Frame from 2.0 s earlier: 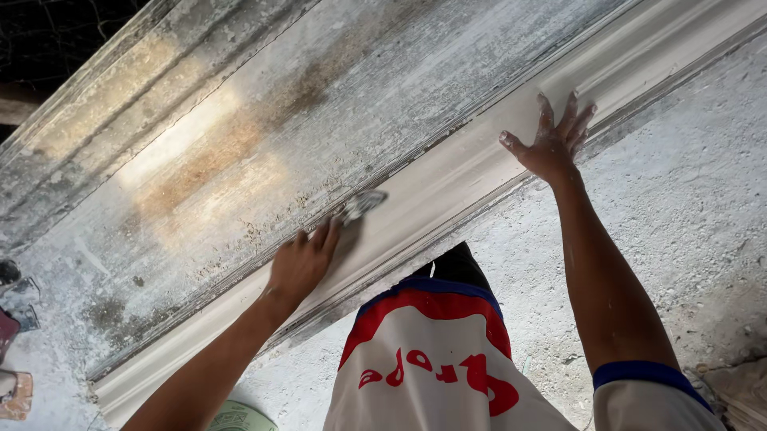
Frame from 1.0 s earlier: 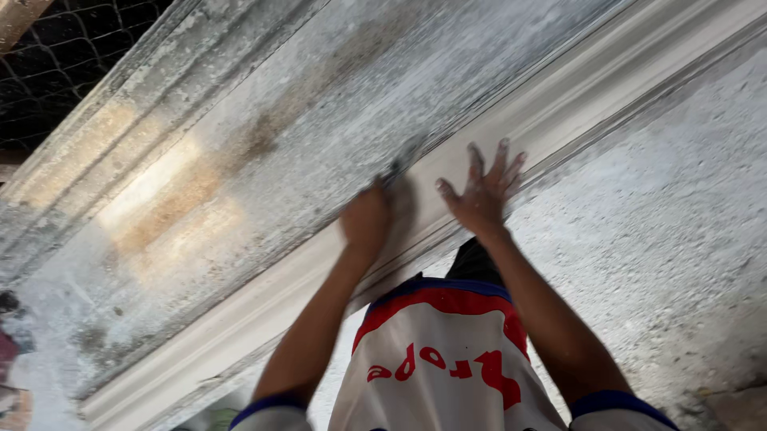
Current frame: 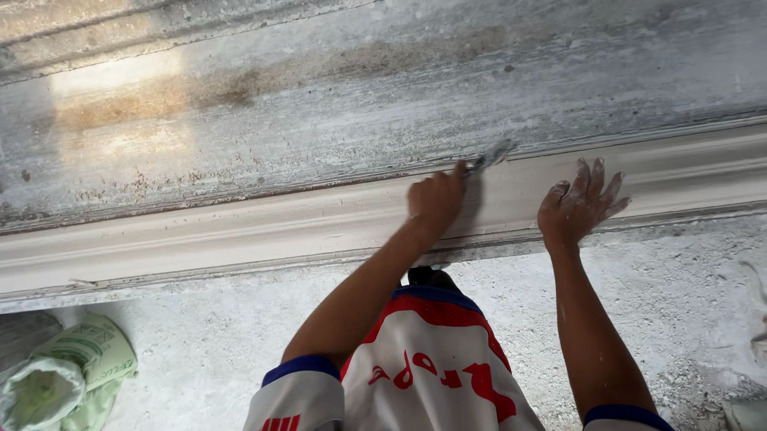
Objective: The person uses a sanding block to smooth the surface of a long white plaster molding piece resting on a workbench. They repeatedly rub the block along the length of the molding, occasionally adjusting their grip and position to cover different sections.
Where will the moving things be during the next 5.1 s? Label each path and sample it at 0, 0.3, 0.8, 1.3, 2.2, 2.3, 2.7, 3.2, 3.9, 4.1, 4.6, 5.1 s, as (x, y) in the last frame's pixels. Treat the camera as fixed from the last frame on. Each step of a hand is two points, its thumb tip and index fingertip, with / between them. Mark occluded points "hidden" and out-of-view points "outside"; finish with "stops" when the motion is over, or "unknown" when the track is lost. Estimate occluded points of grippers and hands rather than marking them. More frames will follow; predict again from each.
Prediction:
plaster-covered metal scraper: (478, 164) (387, 186) (495, 172) (465, 175) (548, 151) (531, 151) (405, 170) (569, 156) (605, 154) (555, 159) (633, 154) (516, 164)
left hand: (450, 183)/(449, 167) (359, 206)/(383, 181) (457, 185)/(474, 172) (441, 189)/(453, 176) (518, 170)/(521, 144) (510, 173)/(512, 146) (394, 194)/(388, 170) (545, 177)/(560, 143) (587, 169)/(593, 149) (519, 180)/(537, 160) (592, 169)/(593, 163) (486, 183)/(513, 168)
right hand: (566, 185)/(582, 163) (567, 187)/(581, 165) (565, 188)/(583, 164) (569, 186)/(588, 163) (570, 186)/(590, 165) (571, 187)/(591, 166) (574, 187)/(597, 164) (556, 234)/(582, 216) (623, 212)/(654, 195) (675, 164)/(707, 149) (669, 165)/(705, 149) (644, 168)/(701, 150)

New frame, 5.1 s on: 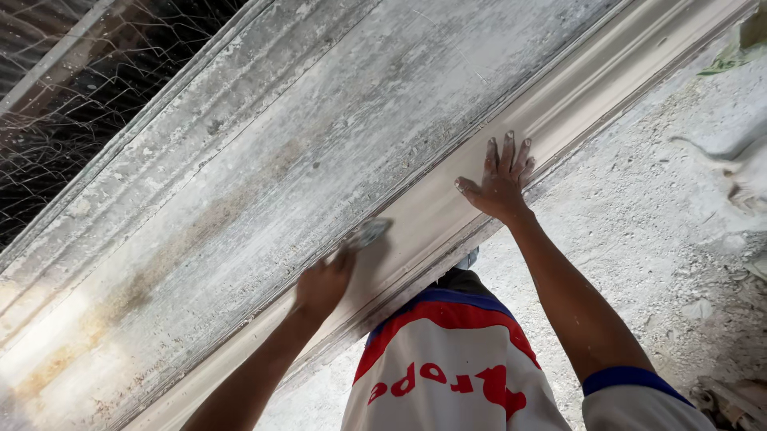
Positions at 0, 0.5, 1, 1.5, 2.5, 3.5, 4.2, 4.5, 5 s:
plaster-covered metal scraper: (357, 239) (336, 255) (409, 185) (311, 269) (434, 162) (541, 78) (514, 110) (431, 174) (553, 74)
left hand: (343, 267)/(355, 245) (340, 263)/(338, 248) (398, 214)/(393, 195) (311, 282)/(302, 267) (426, 185)/(423, 155) (534, 102)/(521, 81) (492, 138)/(494, 120) (420, 194)/(426, 171) (533, 100)/(534, 89)
right hand: (458, 182)/(492, 142) (456, 187)/(490, 142) (460, 186)/(493, 141) (458, 183)/(490, 141) (580, 79)/(596, 36) (596, 62)/(602, 34) (603, 60)/(603, 34) stops

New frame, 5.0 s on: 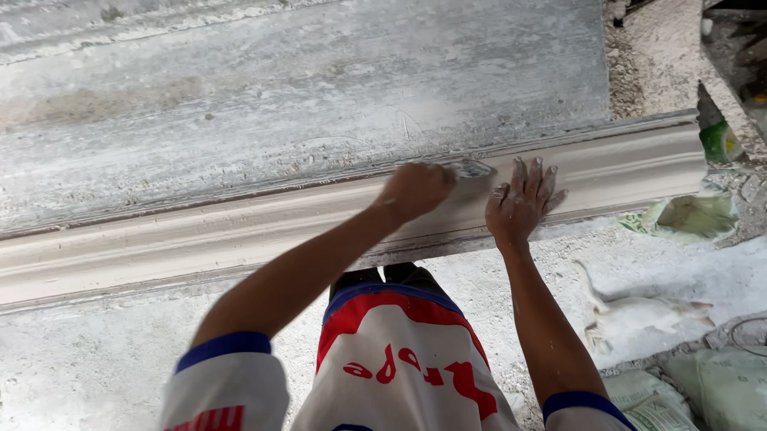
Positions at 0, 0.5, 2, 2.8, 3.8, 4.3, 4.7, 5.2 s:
plaster-covered metal scraper: (457, 170) (309, 182) (383, 185) (394, 184) (414, 172) (446, 164) (471, 157) (421, 162)
left hand: (429, 182)/(437, 172) (298, 197)/(297, 177) (363, 200)/(373, 185) (364, 203)/(381, 185) (403, 187)/(400, 168) (431, 177)/(430, 160) (459, 174)/(448, 162) (422, 175)/(413, 160)
right hand: (505, 186)/(520, 161) (501, 188)/(515, 161) (504, 190)/(518, 162) (507, 185)/(528, 166) (510, 186)/(546, 174) (507, 189)/(544, 174) (515, 188)/(552, 168) (663, 151)/(691, 140)

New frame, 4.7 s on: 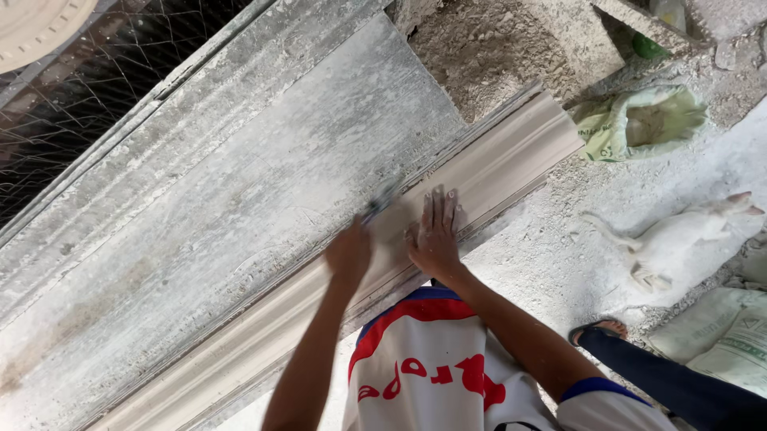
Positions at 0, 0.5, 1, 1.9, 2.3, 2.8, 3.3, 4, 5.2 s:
plaster-covered metal scraper: (373, 208) (327, 239) (424, 170) (375, 219) (414, 187) (480, 137) (471, 147) (482, 128) (503, 115)
left hand: (367, 230)/(358, 221) (330, 251)/(323, 238) (417, 192)/(410, 178) (368, 235)/(370, 220) (408, 204)/(401, 201) (467, 159)/(461, 153) (453, 175)/(448, 170) (469, 147)/(460, 150) (483, 143)/(484, 121)
right hand: (411, 223)/(433, 191) (527, 124)/(548, 102) (527, 128)/(546, 101) (535, 120)/(550, 89) (541, 118)/(555, 88) (546, 124)/(560, 94) (545, 125)/(556, 96) (544, 120)/(553, 99) (552, 128)/(561, 103)

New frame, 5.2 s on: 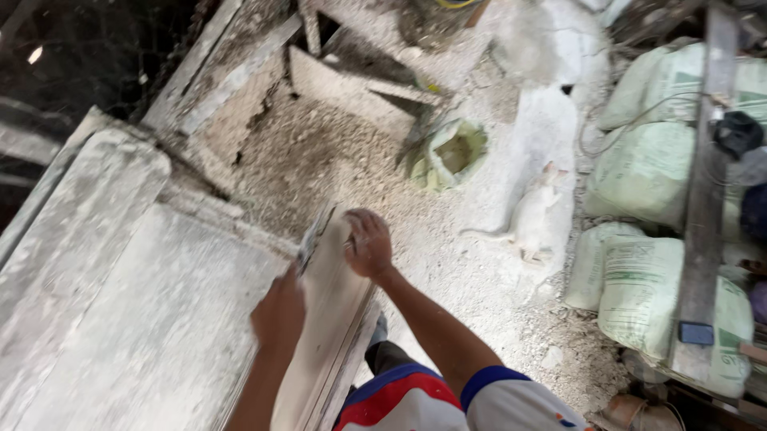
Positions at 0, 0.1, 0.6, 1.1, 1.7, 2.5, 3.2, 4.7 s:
plaster-covered metal scraper: (303, 253) (307, 246) (296, 262) (312, 233) (332, 214) (312, 250) (268, 323) (322, 223)
left hand: (297, 286)/(289, 266) (299, 281)/(292, 260) (295, 280)/(292, 261) (306, 260)/(302, 242) (319, 237)/(316, 228) (308, 274)/(302, 255) (271, 342)/(261, 324) (323, 249)/(315, 237)

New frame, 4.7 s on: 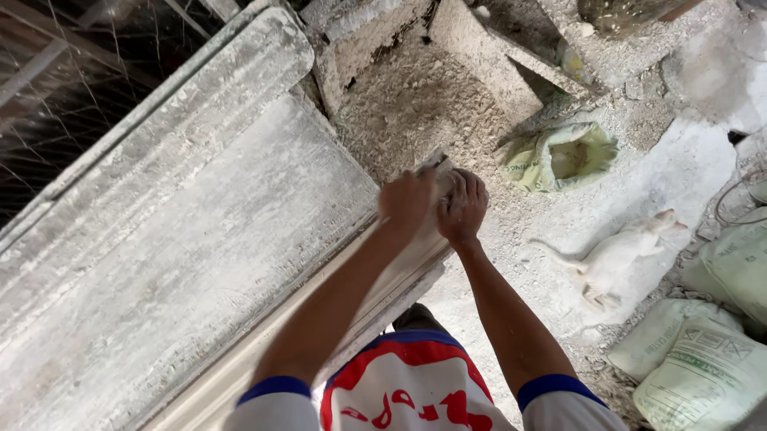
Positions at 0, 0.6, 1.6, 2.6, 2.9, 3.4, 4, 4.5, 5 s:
plaster-covered metal scraper: (428, 168) (381, 138) outside outside outside outside outside outside outside
left hand: (418, 193)/(415, 178) (361, 177)/(366, 148) outside outside outside outside outside outside outside
right hand: (447, 195)/(452, 171) (444, 194)/(449, 170) outside outside outside outside outside outside outside

